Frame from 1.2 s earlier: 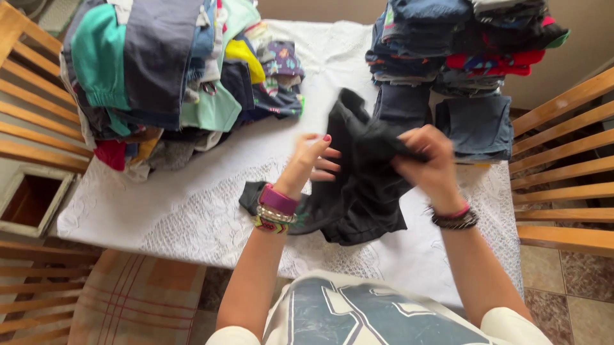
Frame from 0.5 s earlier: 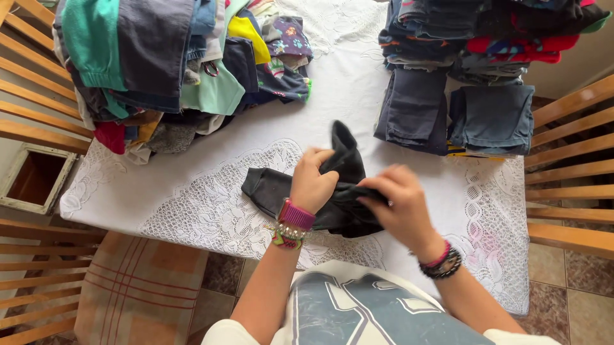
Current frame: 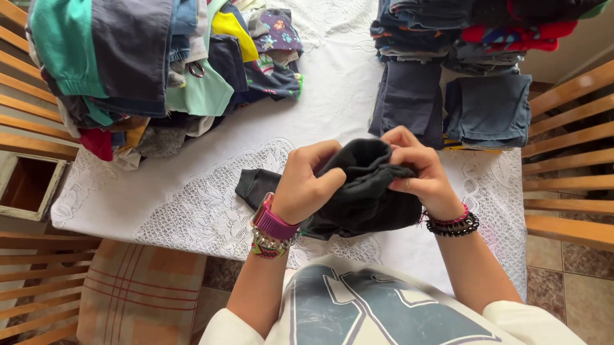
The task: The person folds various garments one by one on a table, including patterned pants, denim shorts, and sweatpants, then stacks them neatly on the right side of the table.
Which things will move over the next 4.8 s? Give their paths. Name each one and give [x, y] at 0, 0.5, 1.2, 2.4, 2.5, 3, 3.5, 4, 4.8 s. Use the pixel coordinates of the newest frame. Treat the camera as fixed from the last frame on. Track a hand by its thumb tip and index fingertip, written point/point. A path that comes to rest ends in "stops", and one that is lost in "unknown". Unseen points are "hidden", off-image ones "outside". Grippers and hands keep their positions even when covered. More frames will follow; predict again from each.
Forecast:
black sweatpants: [357, 196] [360, 157] [392, 114] [377, 194] [378, 194] [373, 192] [371, 195] [378, 197] [350, 186]
left hand: [334, 176]/[347, 172] [305, 154]/[301, 182] [355, 184]/[343, 157] [279, 175]/[266, 176] [275, 168]/[265, 177] [371, 199]/[372, 181] [295, 183]/[279, 162] [279, 182]/[262, 179] [317, 172]/[317, 163]
right hand: [385, 185]/[393, 177] [396, 109]/[401, 100] [478, 55]/[490, 52] [466, 210]/[483, 210] [471, 212]/[477, 211] [375, 189]/[375, 169] [441, 196]/[462, 178] [467, 205]/[474, 202] [352, 194]/[371, 176]

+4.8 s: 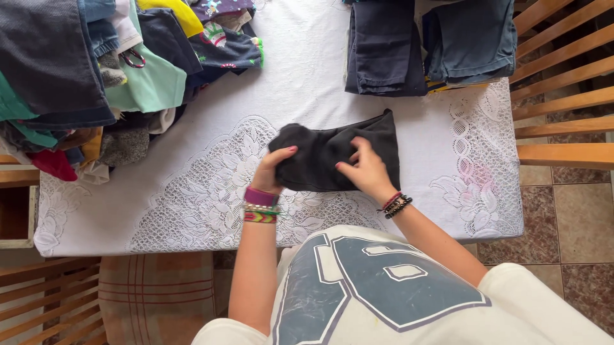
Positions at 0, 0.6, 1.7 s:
black sweatpants: [336, 156] [359, 156] [384, 37]
left hand: [298, 150]/[296, 139] [346, 157]/[342, 147] [317, 163]/[315, 158]
right hand: [340, 164]/[356, 141] [374, 152]/[394, 142] [392, 65]/[387, 65]

